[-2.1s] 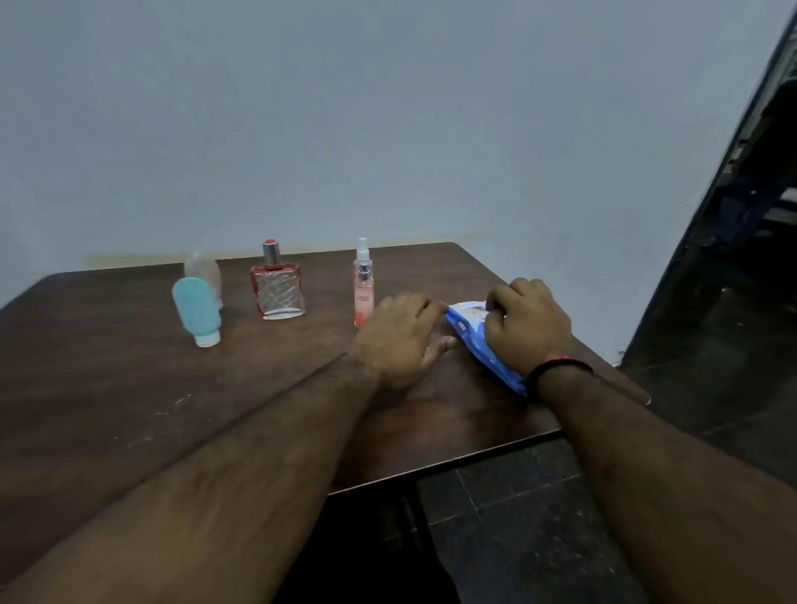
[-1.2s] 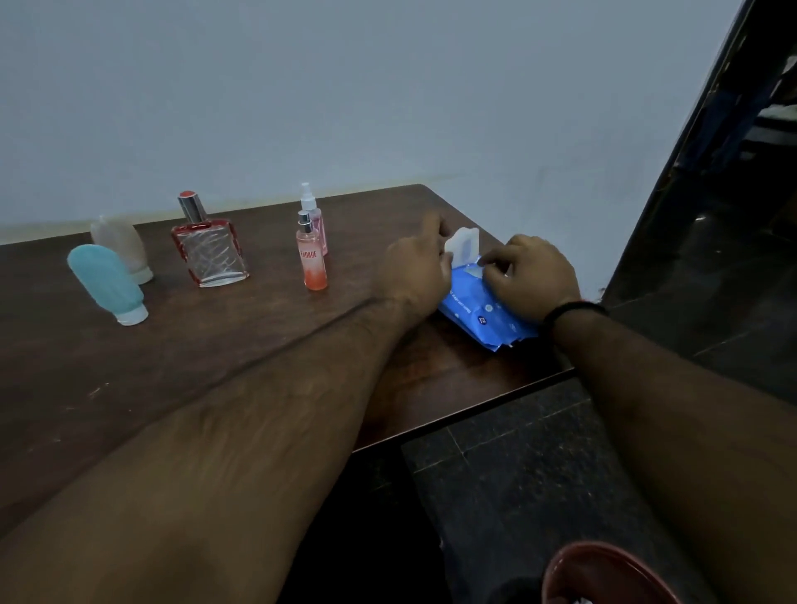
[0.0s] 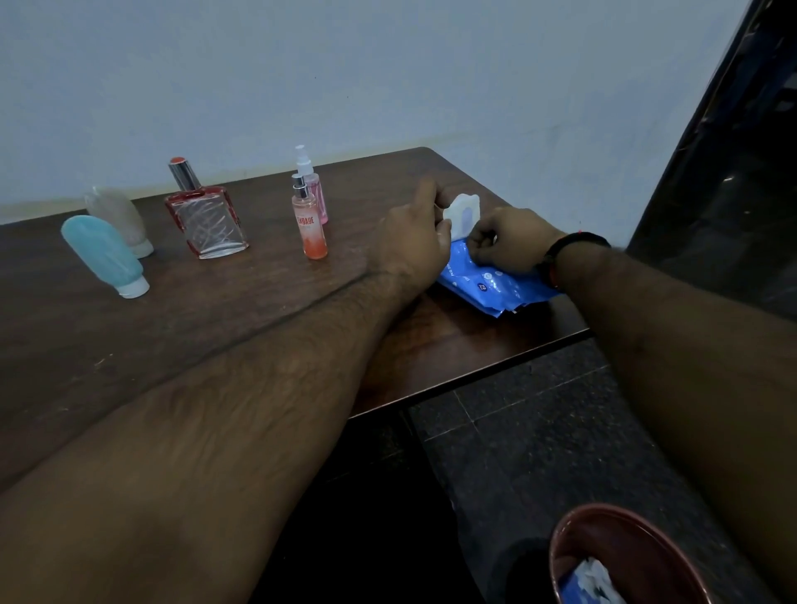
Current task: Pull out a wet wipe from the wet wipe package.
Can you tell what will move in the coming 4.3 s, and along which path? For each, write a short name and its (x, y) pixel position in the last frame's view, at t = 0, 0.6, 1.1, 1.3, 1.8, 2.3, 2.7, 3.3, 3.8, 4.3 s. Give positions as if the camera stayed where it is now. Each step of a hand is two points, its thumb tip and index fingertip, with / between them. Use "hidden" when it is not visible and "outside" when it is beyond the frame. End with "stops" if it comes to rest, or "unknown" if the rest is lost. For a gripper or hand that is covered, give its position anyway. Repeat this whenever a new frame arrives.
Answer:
blue wet wipe package: (488, 276) (488, 272) (492, 271) (491, 270) (492, 266) (493, 266) (496, 267) stops
white wet wipe: hidden hidden (481, 237) (481, 234) (483, 233) (486, 231) (490, 230) (494, 218) (492, 220) (490, 213)
left hand: (445, 221)/(439, 202) (438, 221)/(445, 215) (465, 244)/(466, 227) (464, 243)/(465, 232) (474, 231)/(468, 223) (473, 231)/(464, 213) (488, 227)/(481, 212) (495, 221)/(475, 206) (497, 228)/(484, 209) (499, 232)/(479, 211)
right hand: (476, 250)/(474, 256) (478, 232)/(472, 236) (482, 219)/(481, 221) (484, 214)/(486, 218) (479, 206)/(486, 211) (483, 220)/(488, 224) (488, 208)/(492, 214) (500, 201)/(500, 208) (501, 199)/(504, 206) (507, 185)/(509, 194)

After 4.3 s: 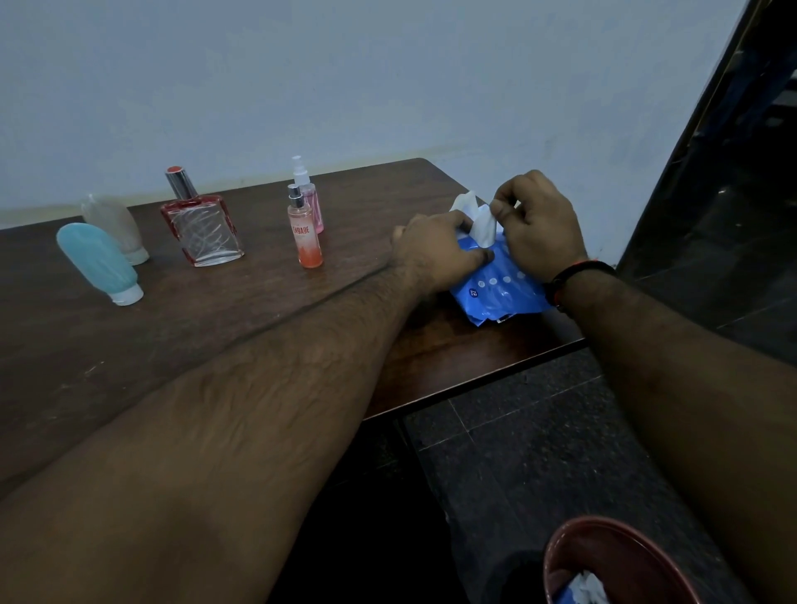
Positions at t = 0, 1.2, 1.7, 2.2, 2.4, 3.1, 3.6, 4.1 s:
white wet wipe: (483, 225) (479, 214) (489, 198) (507, 251) (503, 236) (477, 237) (479, 249) (480, 259)
left hand: (492, 244)/(473, 224) (490, 230)/(470, 232) (479, 214)/(470, 210) (461, 239)/(456, 221) (453, 229)/(460, 232) (452, 226)/(430, 198) (455, 218)/(455, 212) (485, 203)/(470, 221)
right hand: (500, 199)/(502, 207) (501, 196)/(504, 201) (496, 193)/(508, 169) (509, 232)/(517, 212) (504, 222)/(509, 195) (484, 236)/(484, 195) (505, 224)/(496, 199) (496, 223)/(500, 200)

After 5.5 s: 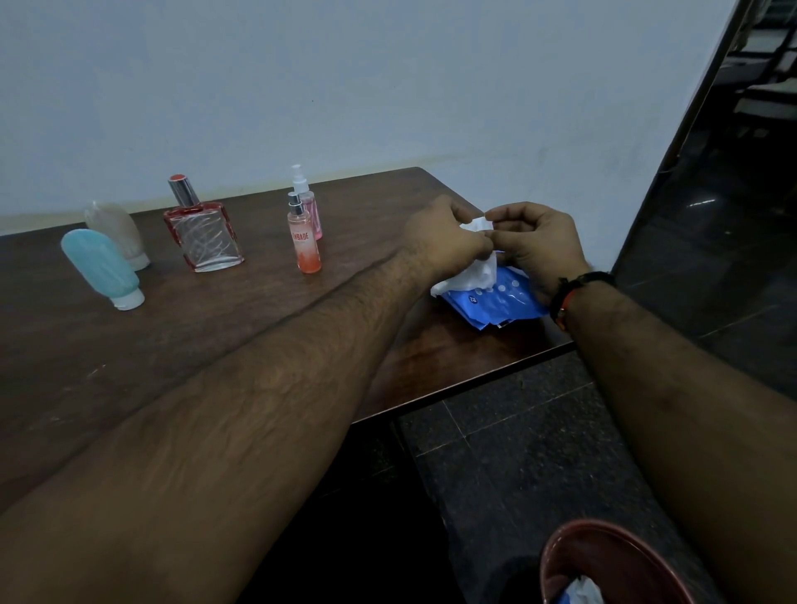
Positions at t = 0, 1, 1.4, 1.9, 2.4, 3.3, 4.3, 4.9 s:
blue wet wipe package: (489, 294) (489, 294) (489, 294) (489, 294) (489, 294) (486, 283) (460, 279) (460, 264)
white wet wipe: (472, 266) (468, 258) (466, 255) (458, 253) (457, 258) (528, 226) (470, 236) (443, 237)
left hand: (487, 243)/(474, 222) (461, 247)/(461, 231) (450, 242)/(455, 232) (435, 225)/(438, 229) (434, 236)/(440, 219) (472, 244)/(450, 235) (454, 223)/(433, 228) (462, 205)/(445, 231)
right hand: (480, 243)/(486, 223) (471, 257)/(476, 222) (485, 271)/(476, 227) (492, 266)/(475, 221) (469, 238)/(477, 227) (546, 209)/(549, 183) (454, 261)/(470, 255) (439, 275)/(458, 250)

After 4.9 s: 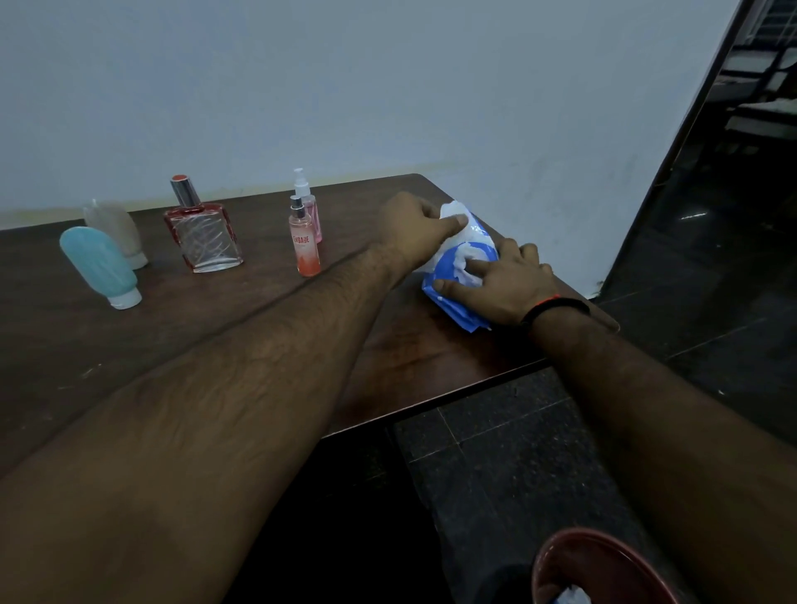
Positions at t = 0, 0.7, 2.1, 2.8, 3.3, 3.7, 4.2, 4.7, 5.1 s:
blue wet wipe package: (461, 271) (457, 270) (461, 283) (462, 280) (462, 280) (457, 277) (450, 277) stops
left hand: (463, 214)/(446, 239) (453, 242)/(426, 238) (463, 228)/(448, 245) (448, 216)/(439, 230) (454, 219)/(454, 223) (449, 206)/(450, 214) (445, 209)/(448, 216) (436, 201)/(435, 217) (437, 202)/(438, 213)
right hand: (439, 281)/(458, 258) (435, 277)/(461, 247) (451, 285)/(452, 277) (450, 275)/(466, 278) (450, 275)/(463, 285) (430, 285)/(451, 270) (437, 281)/(453, 271) (435, 273)/(455, 275) (421, 280)/(449, 290)

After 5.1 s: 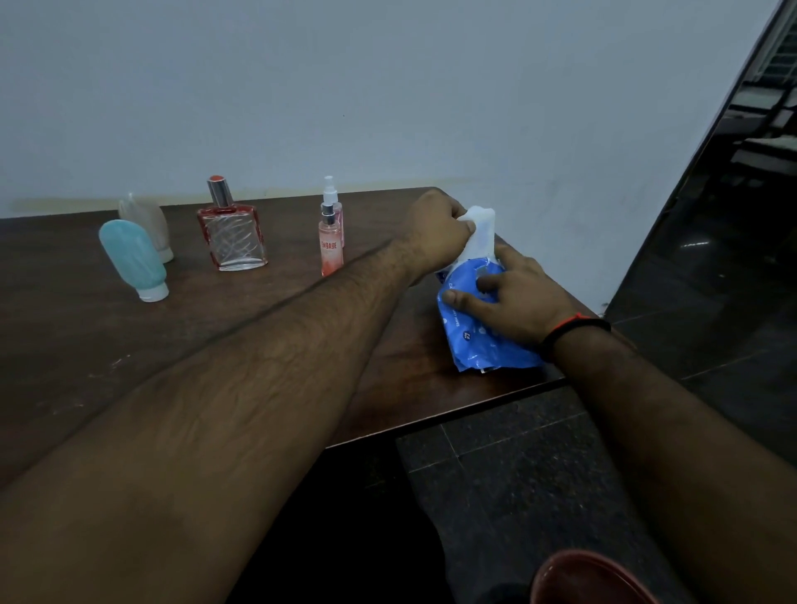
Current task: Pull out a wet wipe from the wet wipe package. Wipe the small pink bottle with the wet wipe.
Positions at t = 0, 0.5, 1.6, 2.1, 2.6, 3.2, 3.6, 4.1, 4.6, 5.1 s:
blue wet wipe package: (476, 296) (482, 291) (476, 309) (500, 295) stops
white wet wipe: (466, 249) hidden (410, 272) (337, 320) (344, 289) (363, 257) (372, 217) (285, 219) (277, 238) (296, 222)
small pink bottle with silver top: (330, 244) (330, 244) (330, 244) (330, 244) (330, 244) (329, 243) (320, 243) (286, 256) (272, 245) (282, 248)
left hand: (467, 217)/(467, 228) (459, 224)/(460, 239) (404, 267)/(418, 251) (322, 301)/(326, 268) (318, 260)/(317, 255) (334, 262)/(316, 237) (327, 245)/(323, 235) (289, 249)/(302, 242) (269, 238)/(288, 233) (274, 247)/(293, 239)
right hand: (447, 292)/(471, 304) (467, 289)/(487, 292) (443, 265)/(442, 219) (340, 299)/(343, 297) (338, 289)/(338, 236) (371, 248)/(377, 239) (388, 212)/(394, 208) (295, 240)/(290, 208) (299, 257)/(282, 235) (322, 240)/(305, 212)

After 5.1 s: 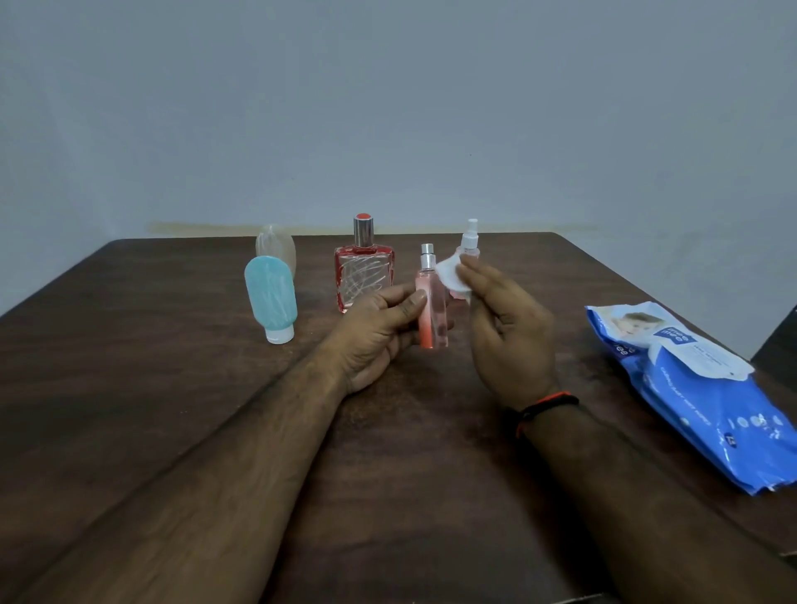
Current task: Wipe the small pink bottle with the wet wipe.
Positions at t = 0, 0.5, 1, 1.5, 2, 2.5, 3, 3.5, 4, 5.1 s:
white wet wipe: (452, 273) (446, 296) (423, 274) (444, 280) (445, 304) (441, 342) (426, 321) (419, 297) (449, 304) (421, 319)
small pink bottle with silver top: (431, 301) (422, 298) (425, 303) (419, 298) (408, 290) (408, 291) (403, 290) (418, 300) (418, 309) (412, 297)
left hand: (421, 299)/(439, 290) (425, 298)/(426, 287) (427, 304)/(425, 287) (412, 296)/(428, 284) (402, 288)/(417, 279) (401, 289)/(418, 280) (405, 291)/(415, 283) (413, 301)/(421, 282) (412, 291)/(420, 280) (406, 289)/(412, 274)
right hand: (481, 297)/(465, 263) (481, 304)/(456, 291) (453, 304)/(431, 282) (475, 300)/(455, 268) (485, 308)/(453, 297) (474, 322)/(444, 321) (461, 318)/(431, 315) (457, 312)/(427, 294) (487, 309)/(457, 294) (451, 320)/(424, 320)

